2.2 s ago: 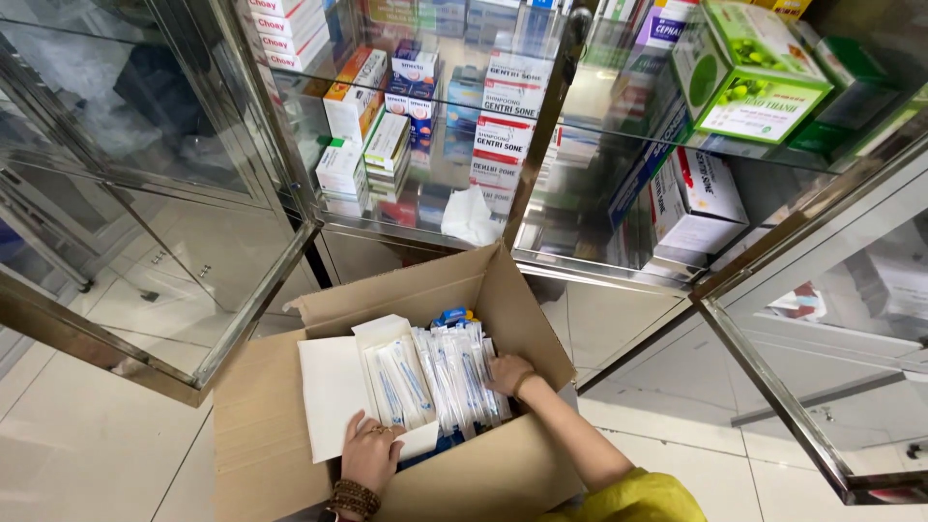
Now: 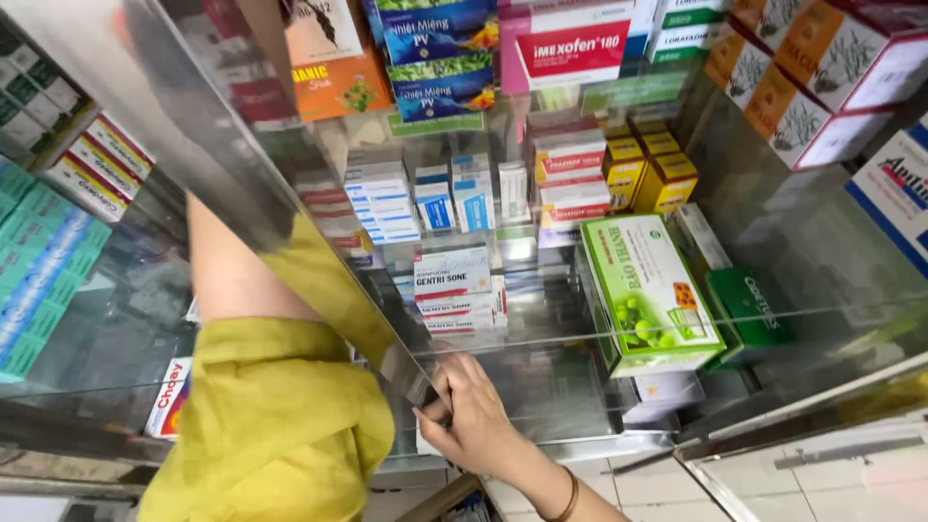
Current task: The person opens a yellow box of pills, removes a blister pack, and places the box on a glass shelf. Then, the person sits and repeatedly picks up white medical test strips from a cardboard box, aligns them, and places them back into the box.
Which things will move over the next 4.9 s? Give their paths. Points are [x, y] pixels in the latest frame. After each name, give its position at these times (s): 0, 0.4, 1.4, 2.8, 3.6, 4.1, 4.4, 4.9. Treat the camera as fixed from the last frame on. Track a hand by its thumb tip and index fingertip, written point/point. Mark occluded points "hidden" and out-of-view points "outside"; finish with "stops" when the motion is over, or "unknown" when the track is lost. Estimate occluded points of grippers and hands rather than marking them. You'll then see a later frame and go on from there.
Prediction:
right hand: [421, 411]/[439, 367] [436, 457]/[465, 410] outside outside outside outside outside outside

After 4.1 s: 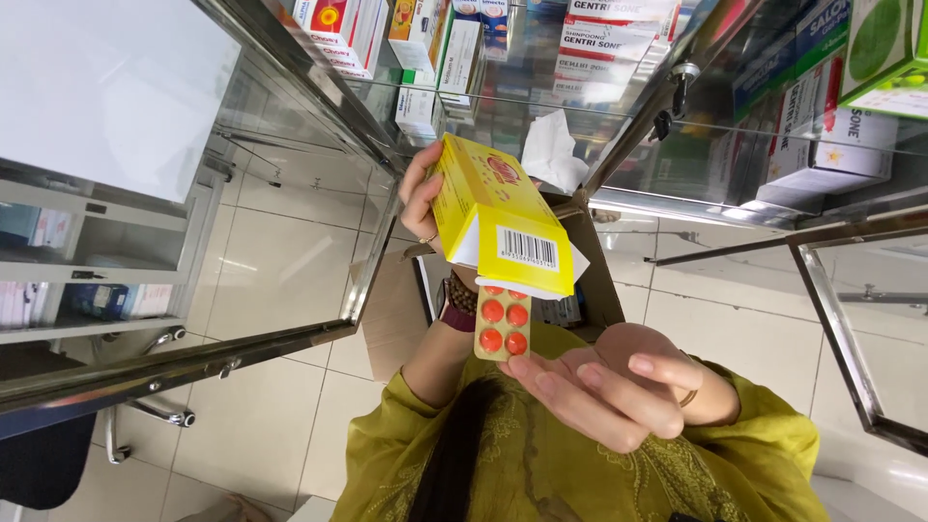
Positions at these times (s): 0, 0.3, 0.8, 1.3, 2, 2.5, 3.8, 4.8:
yellow pill box: [500, 218] [505, 220] [504, 207] [510, 202] [533, 216] [552, 207] [522, 175] [475, 200]
blister pack of orange pills: [503, 322] [508, 321] [521, 262] [528, 254] [535, 245] [533, 239] [553, 206] [571, 267]
left hand: [529, 185]/[442, 184] [530, 193]/[446, 183] [532, 209]/[444, 176] [530, 194]/[454, 163] [527, 227]/[469, 186] [524, 233]/[482, 168] [531, 180]/[494, 147] [505, 214]/[456, 221]
right hand: [528, 350]/[518, 367] [535, 343]/[538, 357] [556, 286]/[573, 283] [524, 268]/[528, 245] [556, 248]/[555, 220] [568, 231]/[589, 160] [592, 214]/[610, 203] [623, 283]/[645, 267]

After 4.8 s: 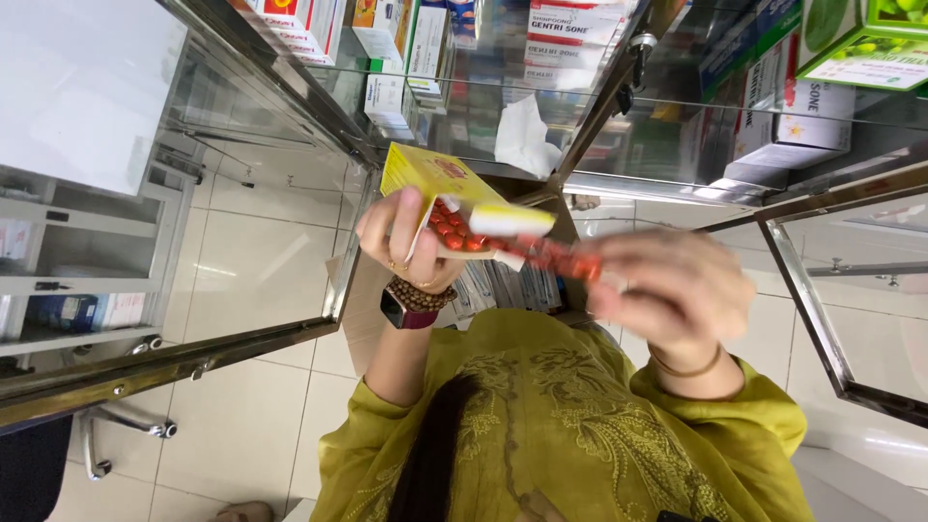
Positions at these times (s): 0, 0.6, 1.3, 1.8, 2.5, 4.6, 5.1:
yellow pill box: [452, 197] [459, 214] [486, 195] [500, 189] [511, 150] hidden hidden
blister pack of orange pills: [548, 257] [506, 278] [483, 214] hidden hidden hidden hidden
left hand: [482, 212]/[433, 215] [483, 230]/[430, 241] [508, 215]/[419, 197] [517, 205]/[482, 168] [523, 161]/[470, 141] unknown
right hand: [599, 269]/[618, 252] [532, 311]/[550, 289] [532, 222]/[525, 180] [517, 212]/[543, 137] [517, 186]/[517, 145] [675, 414]/[659, 402] unknown

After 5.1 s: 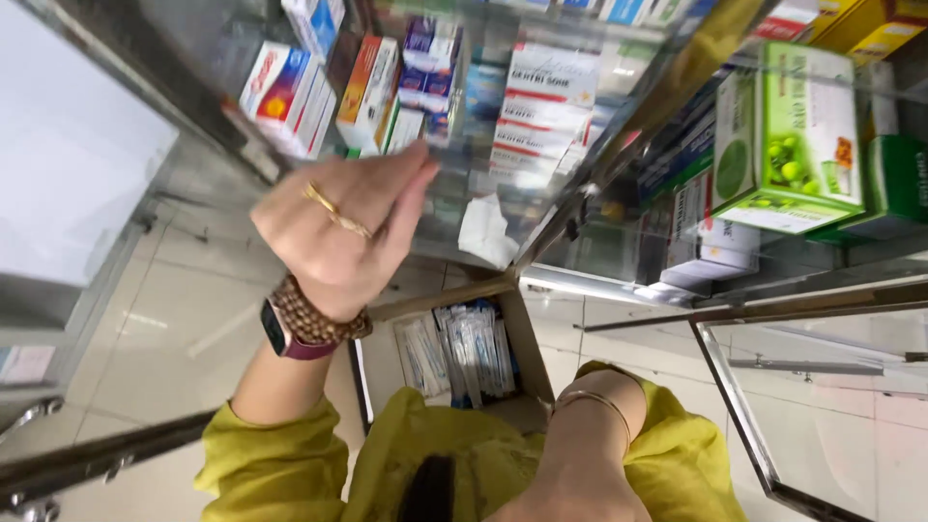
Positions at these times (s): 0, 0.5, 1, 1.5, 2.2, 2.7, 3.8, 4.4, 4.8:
small white carton: [413, 355] [413, 355] [413, 355] [377, 410] [385, 401] [383, 405] [378, 403] stops
white wrapped test strip: hidden hidden hidden hidden hidden hidden [497, 356] [423, 389] [418, 390]
left hand: [423, 155]/[416, 140] [389, 358]/[381, 354] [393, 444]/[385, 438] [421, 452]/[402, 427] [420, 447]/[410, 432] [422, 450]/[411, 437] [429, 452]/[424, 451] stops

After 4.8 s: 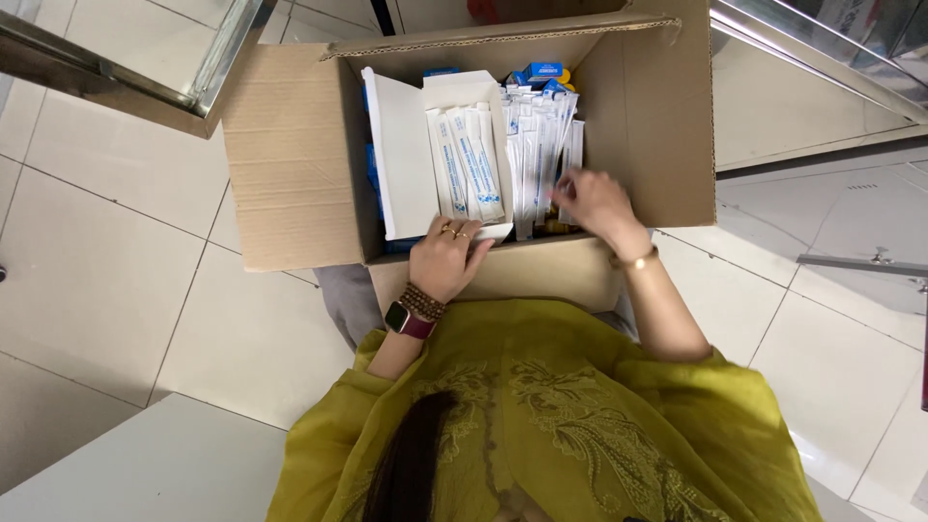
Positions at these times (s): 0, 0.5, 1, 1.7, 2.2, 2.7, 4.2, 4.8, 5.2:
white wrapped test strip: hidden hidden [534, 149] [460, 152] [454, 171] hidden hidden hidden hidden
white wrapped test strip: hidden hidden [555, 159] [503, 170] [472, 154] [474, 158] hidden hidden hidden
white wrapped test strip: hidden hidden hidden hidden hidden hidden hidden [548, 164] [480, 156]
right hand: [551, 185]/[567, 184] [515, 181]/[545, 156] [539, 156]/[550, 150] [481, 154]/[491, 152] [450, 141]/[479, 115] [481, 127]/[488, 110] [495, 142]/[513, 136] [537, 161]/[560, 150] [485, 131]/[499, 147]

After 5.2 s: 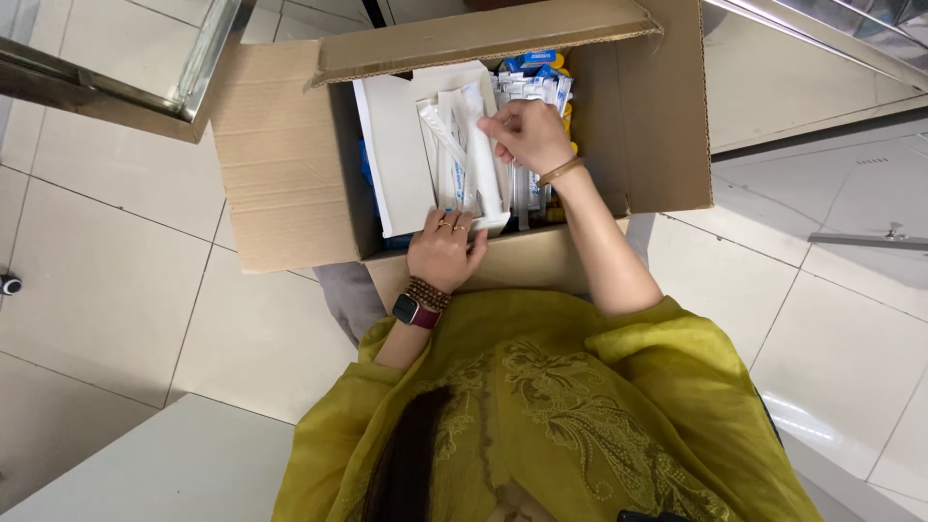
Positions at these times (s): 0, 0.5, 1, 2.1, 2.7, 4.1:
white wrapped test strip: hidden hidden [533, 134] [464, 148] hidden hidden
white wrapped test strip: hidden hidden hidden [543, 114] [482, 149] hidden
right hand: [485, 122]/[500, 138] [517, 165]/[545, 169] [532, 97]/[534, 116] [535, 127]/[544, 131] [512, 145]/[538, 149] [482, 134]/[497, 140]

